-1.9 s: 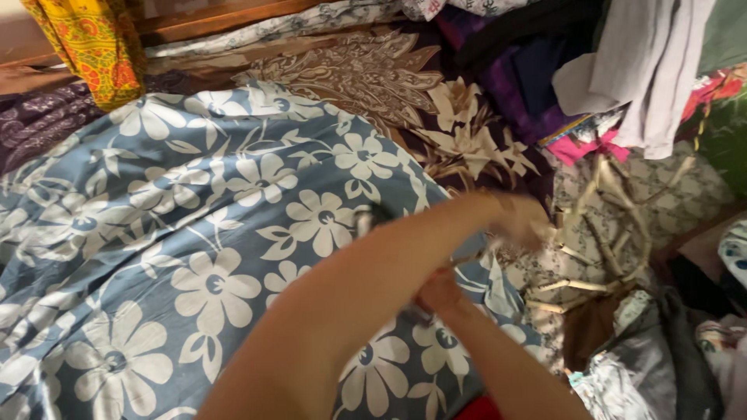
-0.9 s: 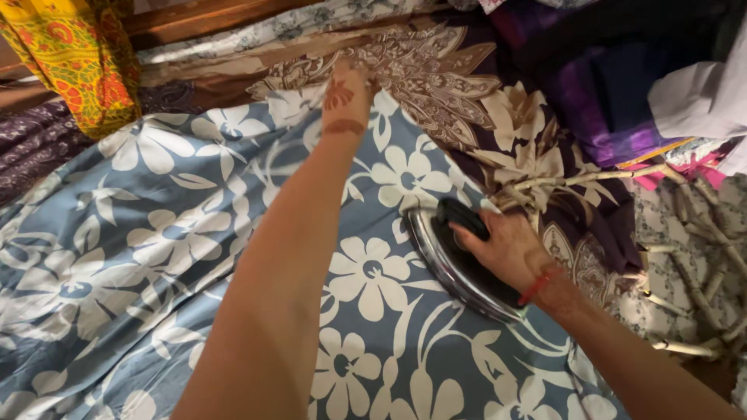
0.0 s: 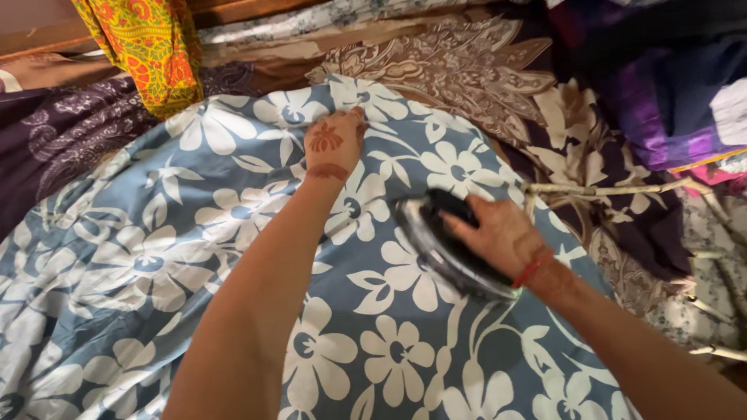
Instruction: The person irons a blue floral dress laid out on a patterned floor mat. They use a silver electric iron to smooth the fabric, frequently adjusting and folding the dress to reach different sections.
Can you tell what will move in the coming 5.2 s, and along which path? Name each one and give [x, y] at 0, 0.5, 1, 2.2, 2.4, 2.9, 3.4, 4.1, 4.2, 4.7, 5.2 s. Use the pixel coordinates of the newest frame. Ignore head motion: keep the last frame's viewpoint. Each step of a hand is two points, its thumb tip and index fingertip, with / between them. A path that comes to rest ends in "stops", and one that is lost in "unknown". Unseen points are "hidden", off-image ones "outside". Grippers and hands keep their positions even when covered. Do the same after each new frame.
silver electric iron with black handle: [455, 245] [460, 202] [432, 255] [428, 355] [428, 355] [512, 241] [561, 313] [559, 113] [557, 121] [568, 153] [547, 140]
left hand: [364, 124]/[358, 121] [366, 128]/[356, 128] [367, 128]/[357, 130] [324, 306]/[332, 275] [342, 317]/[344, 286] [377, 310]/[356, 281] [385, 315]/[363, 285] [432, 326]/[410, 285] [429, 327]/[407, 286] [356, 354]/[361, 338] outside/[221, 402]
right hand: [449, 218]/[467, 219] [440, 166]/[459, 169] [419, 236]/[436, 233] [412, 369]/[419, 345] [418, 364]/[428, 344] [509, 210]/[528, 215] [569, 280]/[576, 303] [578, 118]/[593, 117] [571, 140]/[601, 135] [554, 196]/[567, 184] [511, 249]/[542, 224]

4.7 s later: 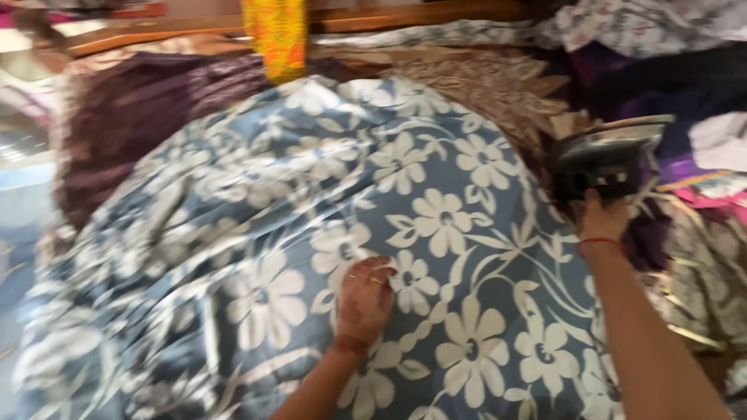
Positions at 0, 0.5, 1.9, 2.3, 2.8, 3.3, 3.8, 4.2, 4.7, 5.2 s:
silver electric iron with black handle: [607, 159] [584, 145] stops
blue dress with white flowers: [321, 257] [321, 257] [324, 281] [337, 288] [330, 267] [316, 228] [322, 237] [331, 218] [327, 226] [343, 245]
left hand: [385, 288]/[392, 275] [277, 327]/[265, 307] [295, 409]/[324, 402] outside [355, 185]/[364, 182] [284, 111]/[278, 97] [258, 131]/[258, 102] [248, 82]/[243, 86] [266, 108]/[263, 82] [387, 151]/[396, 131]
right hand: [587, 190]/[601, 180] [537, 235]/[570, 216] [623, 283]/[611, 273] [614, 297]/[627, 290] [490, 178]/[489, 171] [407, 92]/[410, 85] [421, 116]/[417, 109] [448, 50]/[451, 37] [479, 110]/[483, 100] [520, 168]/[521, 159]

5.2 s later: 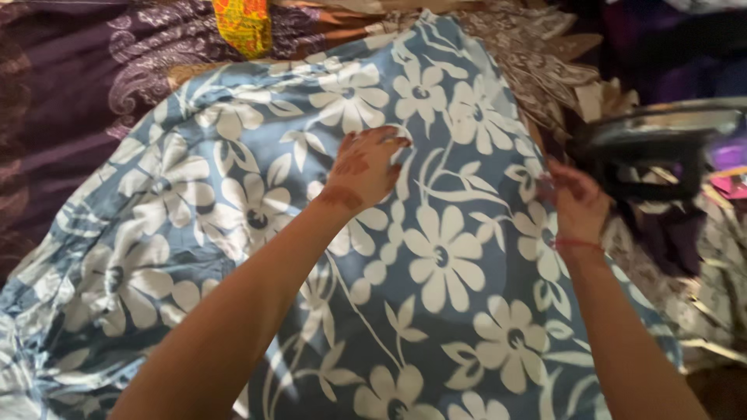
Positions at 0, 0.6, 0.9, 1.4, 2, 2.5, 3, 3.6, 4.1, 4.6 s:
blue dress with white flowers: [333, 251] [333, 251] [333, 251] [339, 263] [334, 271] [338, 258] [320, 267] [301, 268] [295, 268] [311, 270]
left hand: [394, 168]/[406, 142] [199, 263]/[198, 243] [82, 296]/[64, 273] [100, 340]/[91, 330] [69, 333]/[73, 322] [70, 283]/[35, 269] [53, 277]/[27, 270] [26, 269]/[26, 263] [72, 248]/[47, 230] [59, 241]/[72, 232]
right hand: [557, 180]/[558, 169] [399, 299]/[388, 287] outside outside outside outside [127, 316]/[124, 305] [107, 158]/[105, 160] [135, 194]/[129, 146] [138, 329]/[109, 306]

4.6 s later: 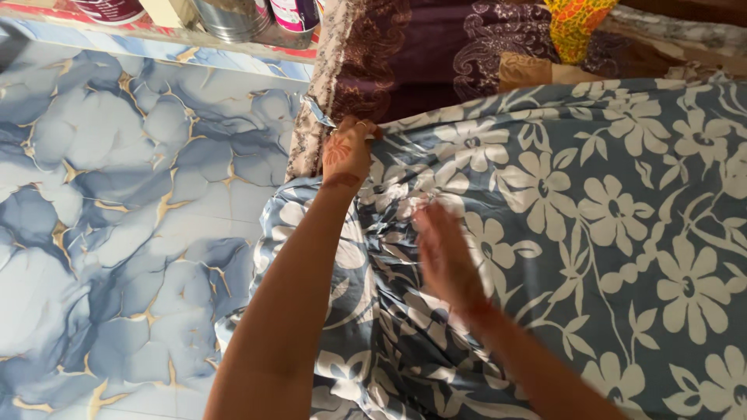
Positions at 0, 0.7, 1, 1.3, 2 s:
blue dress with white flowers: [508, 257] [501, 275] stops
left hand: [366, 143]/[372, 139] [364, 239]/[356, 225] [364, 241]/[354, 223] [364, 239]/[354, 225] [359, 242]/[347, 223]
right hand: [418, 238]/[418, 210] [631, 306]/[675, 287] outside outside outside

